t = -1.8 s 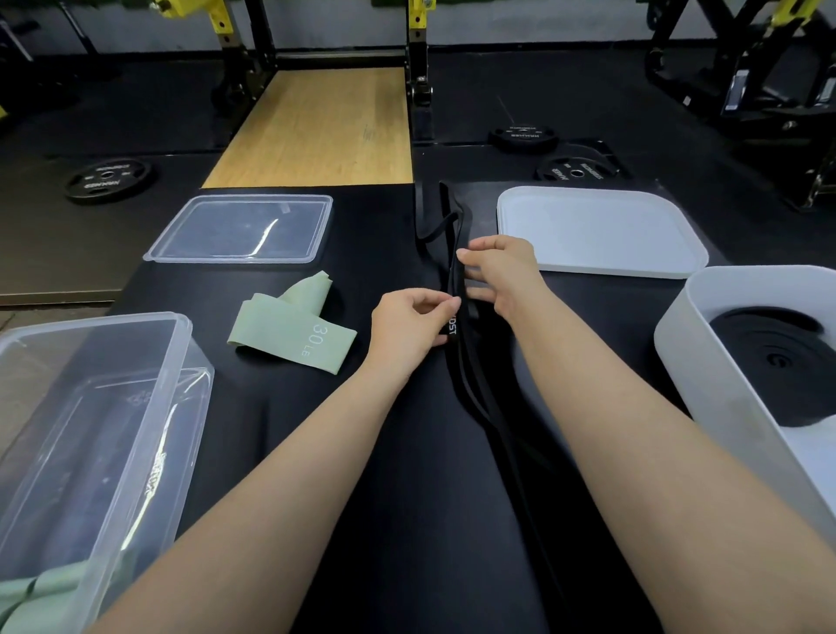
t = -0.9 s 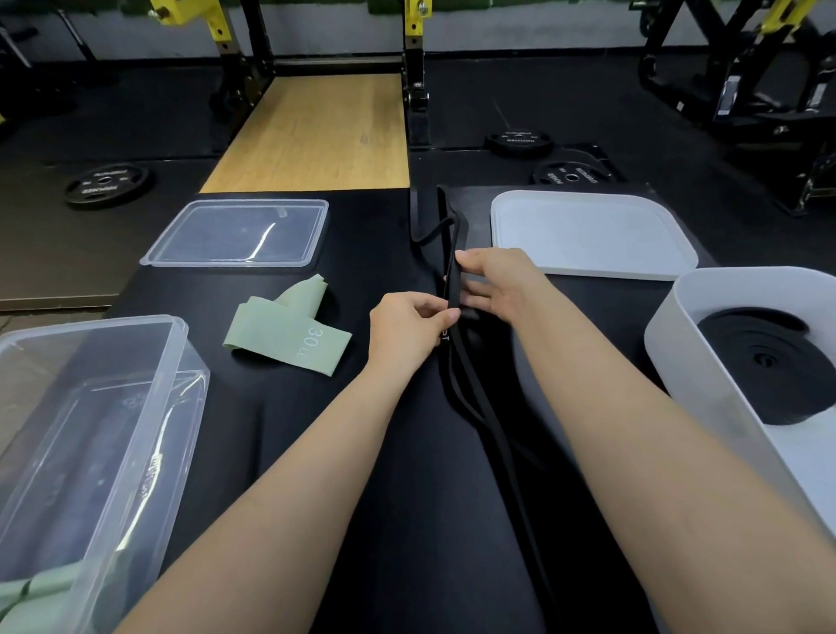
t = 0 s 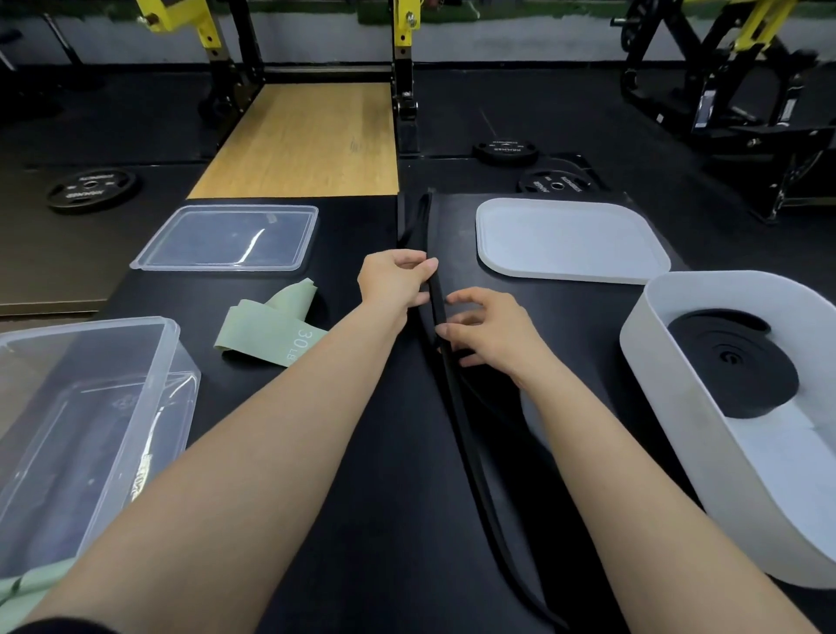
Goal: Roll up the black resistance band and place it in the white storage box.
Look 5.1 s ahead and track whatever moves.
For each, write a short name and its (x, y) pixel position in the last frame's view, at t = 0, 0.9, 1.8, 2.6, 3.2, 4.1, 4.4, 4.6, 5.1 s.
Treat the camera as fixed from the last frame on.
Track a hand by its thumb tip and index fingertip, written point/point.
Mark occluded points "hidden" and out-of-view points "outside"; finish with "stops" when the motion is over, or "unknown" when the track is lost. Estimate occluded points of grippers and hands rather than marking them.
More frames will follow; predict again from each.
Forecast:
long black resistance band: (444, 346) (455, 347) (446, 346) (441, 351) (441, 367) (401, 368) (405, 373) (429, 398) (435, 411)
left hand: (433, 260)/(424, 255) (444, 327)/(441, 312) (437, 312)/(426, 298) (442, 396)/(446, 384) (448, 399)/(443, 382) (397, 383)/(410, 361) (409, 392)/(424, 374) (428, 422)/(436, 407) (436, 438)/(430, 422)
right hand: (436, 325)/(440, 299) (442, 313)/(445, 303) (436, 308)/(443, 299) (431, 355)/(434, 360) (442, 389)/(437, 400) (562, 492)/(557, 490) (534, 539)/(530, 526) (514, 530)/(523, 504) (455, 530)/(457, 559)

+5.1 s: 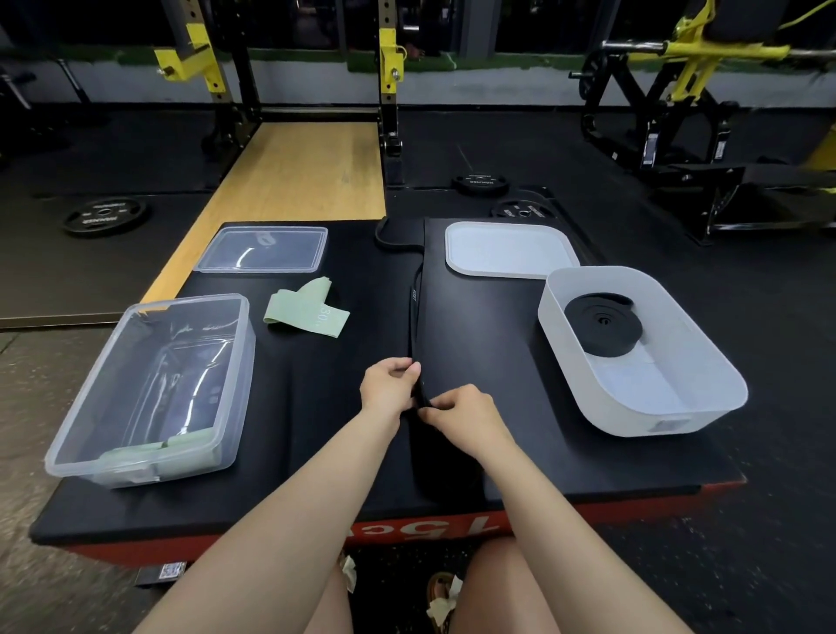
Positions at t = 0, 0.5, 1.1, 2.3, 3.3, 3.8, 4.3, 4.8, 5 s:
long black resistance band: (414, 346) (415, 354) (419, 349) (417, 310) (410, 308) (410, 321) (414, 337) (417, 363) (417, 371)
left hand: (415, 365)/(411, 360) (418, 371)/(410, 364) (414, 338)/(405, 340) (395, 230)/(395, 226) (402, 257)/(399, 243) (409, 311)/(414, 304) (414, 364)/(417, 356) (424, 410)/(422, 391) (425, 422)/(424, 405)
right hand: (426, 409)/(427, 426) (422, 415)/(426, 412) (431, 343)/(430, 346) (410, 230)/(412, 226) (411, 255)/(411, 250) (422, 305)/(417, 299) (425, 350)/(422, 340) (438, 408)/(434, 397) (439, 427)/(434, 417)

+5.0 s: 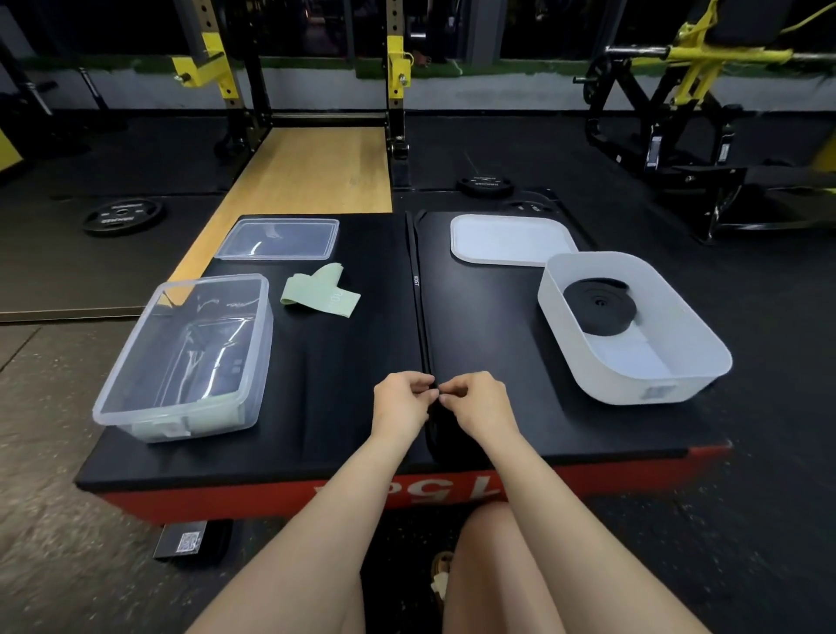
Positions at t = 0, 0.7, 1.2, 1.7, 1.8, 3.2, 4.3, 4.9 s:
long black resistance band: (423, 342) (424, 347) (423, 355) (425, 365) (425, 364) (426, 370) (433, 373) (436, 380)
left hand: (431, 389)/(430, 374) (432, 406)/(440, 385) (450, 447)/(451, 432) (447, 437)/(446, 438) (448, 436)/(447, 439) (449, 436)/(454, 445) (441, 427)/(443, 400) (445, 428)/(442, 429)
right hand: (443, 393)/(439, 386) (435, 448)/(447, 421) (451, 441)/(449, 427) (448, 451)/(459, 437) (456, 450)/(460, 436) (445, 441)/(455, 437) (430, 448)/(455, 441) (441, 454)/(443, 436)

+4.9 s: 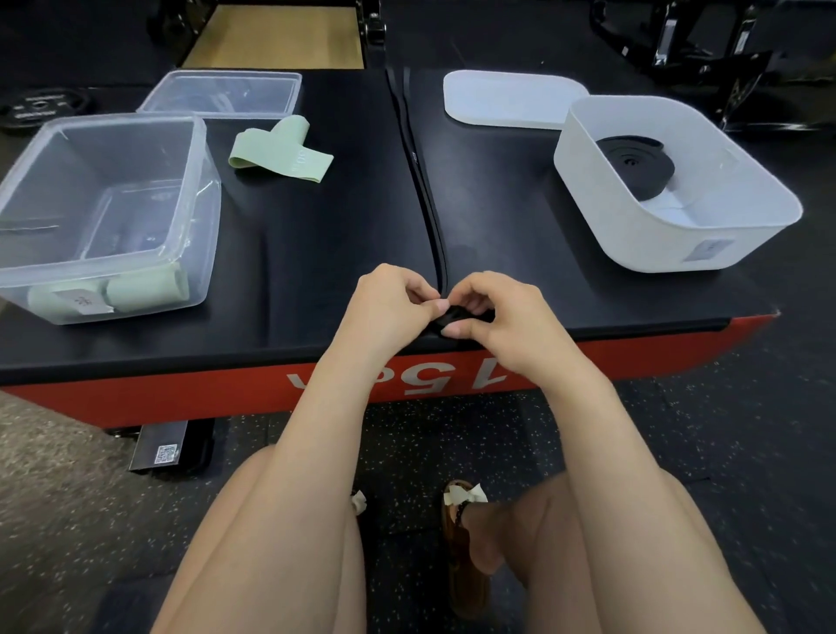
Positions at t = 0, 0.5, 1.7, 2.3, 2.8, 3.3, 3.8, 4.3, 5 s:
long black resistance band: (435, 238) (438, 244) (435, 245) (431, 252) (429, 249) (428, 259) (429, 261) (424, 266) (427, 268)
left hand: (447, 300)/(443, 302) (443, 296)/(439, 277) (438, 290)/(437, 275) (434, 287)/(426, 293) (431, 287)/(433, 273) (431, 292)/(423, 291) (427, 287)/(434, 274) (427, 285)/(417, 293) (423, 286)/(430, 279)
right hand: (442, 329)/(444, 307) (433, 315)/(462, 307) (424, 317)/(442, 297) (422, 328)/(442, 288) (425, 317)/(437, 291) (432, 327)/(441, 289) (416, 317)/(439, 285) (432, 332)/(431, 273) (429, 326)/(429, 272)

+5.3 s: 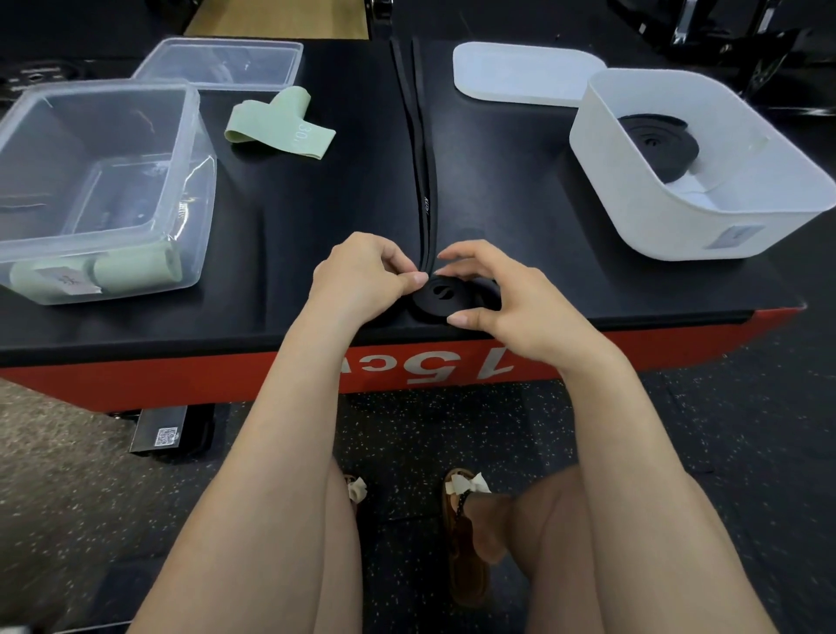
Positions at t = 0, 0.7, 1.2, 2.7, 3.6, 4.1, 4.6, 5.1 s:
long black resistance band: (430, 259) (434, 255) (432, 261) (428, 265) (433, 275) (434, 269) (434, 269) (445, 273)
left hand: (428, 271)/(422, 279) (422, 272)/(430, 241) (422, 263)/(426, 258) (413, 253)/(422, 243) (414, 268)/(425, 242) (416, 259)/(426, 225) (413, 259)/(427, 245) (430, 263)/(434, 243)
right hand: (450, 318)/(436, 257) (411, 293)/(460, 274) (442, 309)/(439, 240) (429, 306)/(427, 248) (397, 306)/(456, 279) (413, 292)/(445, 242) (433, 310)/(421, 241) (457, 319)/(438, 244)

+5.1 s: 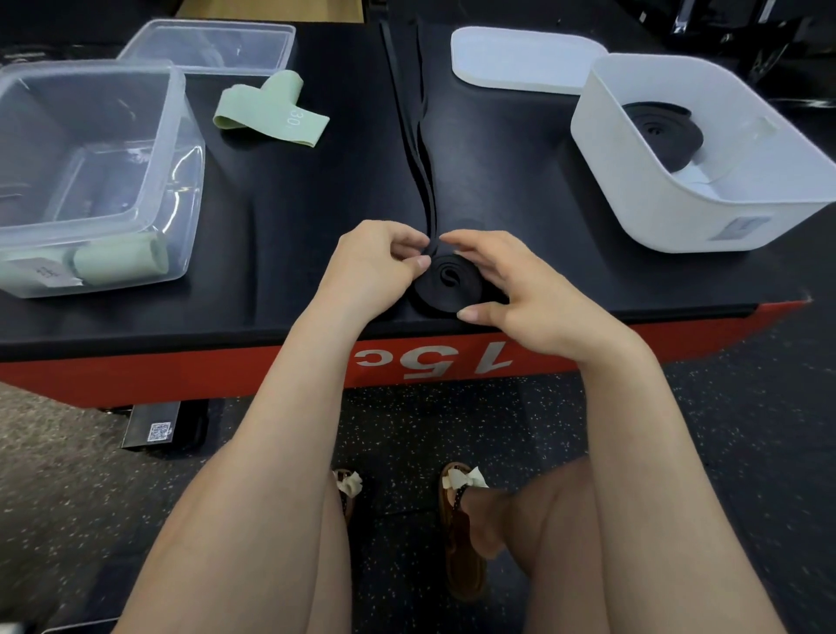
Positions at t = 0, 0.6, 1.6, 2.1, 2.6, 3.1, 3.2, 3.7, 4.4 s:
left hand: (427, 255)/(431, 235) (426, 257)/(437, 219) (415, 252)/(418, 260) (415, 254)/(425, 233) (409, 258)/(422, 214) (407, 237)/(420, 230) (411, 239)/(423, 240) (410, 253)/(420, 236) (399, 254)/(414, 208)
right hand: (455, 313)/(435, 236) (399, 290)/(466, 254) (433, 314)/(414, 251) (437, 313)/(458, 256) (402, 290)/(454, 241) (428, 315)/(426, 237) (431, 321)/(420, 245) (453, 312)/(463, 252) (407, 279)/(456, 227)

